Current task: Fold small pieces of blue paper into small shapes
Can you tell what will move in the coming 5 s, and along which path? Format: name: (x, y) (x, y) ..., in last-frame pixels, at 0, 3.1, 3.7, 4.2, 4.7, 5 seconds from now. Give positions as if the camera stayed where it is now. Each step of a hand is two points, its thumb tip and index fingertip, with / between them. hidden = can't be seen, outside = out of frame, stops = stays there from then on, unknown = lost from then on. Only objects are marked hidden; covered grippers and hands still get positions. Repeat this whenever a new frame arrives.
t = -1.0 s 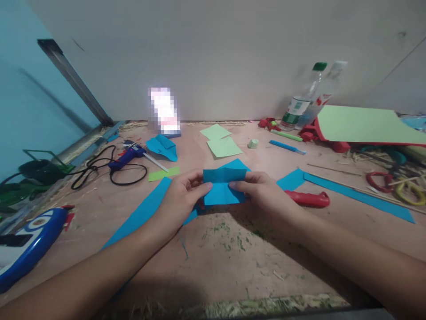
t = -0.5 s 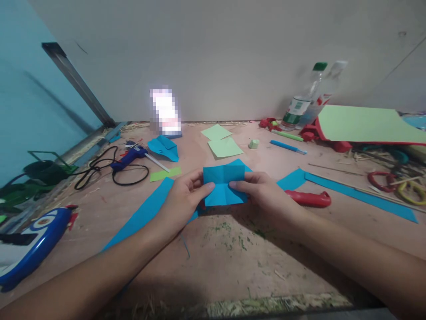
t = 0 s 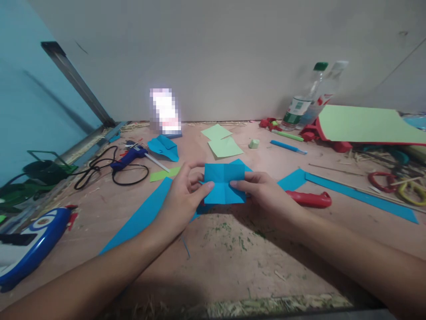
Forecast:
small creased blue paper square: (224, 183) (205, 201) (206, 202) (205, 201) (208, 200) (208, 199)
left hand: (219, 180)/(209, 166) (199, 212)/(206, 217) unknown
right hand: (227, 184)/(229, 187) (220, 220)/(206, 210) (220, 221)/(206, 210) (220, 220)/(207, 210) (224, 218)/(212, 207) (222, 215)/(212, 207)

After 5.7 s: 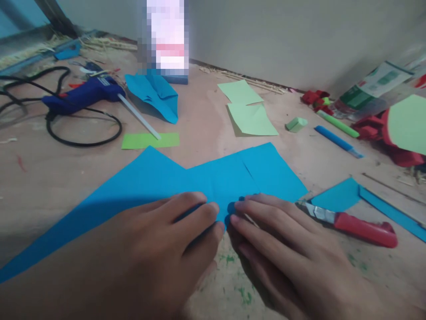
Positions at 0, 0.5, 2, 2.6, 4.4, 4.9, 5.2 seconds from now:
small creased blue paper square: (222, 206) (222, 208) (221, 206) (219, 205) (229, 213) (230, 216) (227, 218)
right hand: (243, 242)/(227, 224) (242, 246)/(225, 228) (246, 229)/(236, 215) (237, 250)/(224, 222) (267, 234)/(249, 235) (257, 243)/(259, 244) (243, 255)/(232, 238)

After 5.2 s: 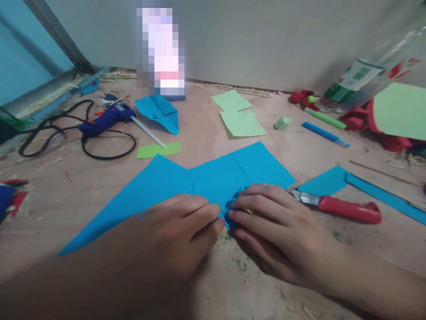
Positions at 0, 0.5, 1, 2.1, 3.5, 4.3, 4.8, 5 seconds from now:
left hand: (220, 235)/(223, 229) (216, 242)/(220, 234) (222, 241)/(224, 234) (218, 244)/(228, 230) (221, 244)/(218, 236) (217, 230)/(214, 230) (222, 239)/(226, 224) (221, 238)/(225, 226)
right hand: (237, 231)/(227, 219) (235, 235)/(224, 212) (234, 233)/(224, 209) (243, 231)/(233, 230) (257, 202)/(240, 196) (256, 224)/(237, 225) (261, 219)/(244, 212) (261, 226)/(246, 233)

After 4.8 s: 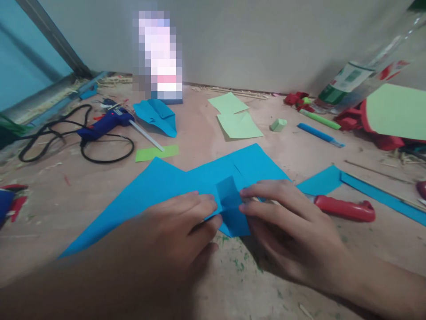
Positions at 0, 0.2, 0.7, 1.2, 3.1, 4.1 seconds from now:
left hand: (218, 239)/(223, 224) (218, 238)/(222, 226) (214, 236)/(221, 225) (216, 240)/(222, 225) (216, 244)/(220, 229) (215, 276)/(230, 229)
right hand: (256, 218)/(239, 212) (256, 226)/(241, 233) (244, 217)/(241, 221) (241, 230)/(225, 220) (236, 238)/(221, 222) (247, 222)/(233, 223)

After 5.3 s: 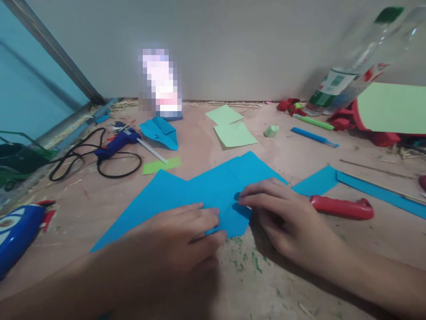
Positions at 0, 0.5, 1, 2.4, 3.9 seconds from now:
left hand: (220, 253)/(225, 240) (214, 246)/(221, 235) (216, 250)/(221, 235) stops
right hand: (260, 206)/(238, 209) (252, 216)/(237, 225) (241, 222)/(235, 227) (234, 239)/(224, 224) (245, 249)/(234, 254)

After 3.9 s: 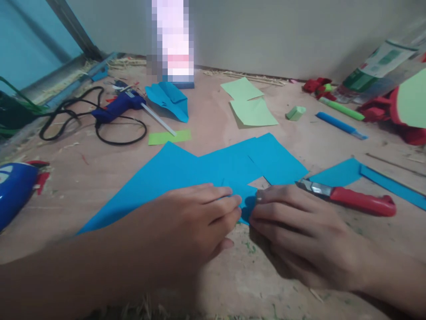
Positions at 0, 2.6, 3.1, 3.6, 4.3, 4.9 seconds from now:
small creased blue paper square: (240, 199) (245, 212) (239, 208) (234, 219) outside outside
right hand: (264, 234)/(251, 239) (257, 209)/(252, 194) (247, 209)/(247, 196) (243, 222)/(249, 211) unknown

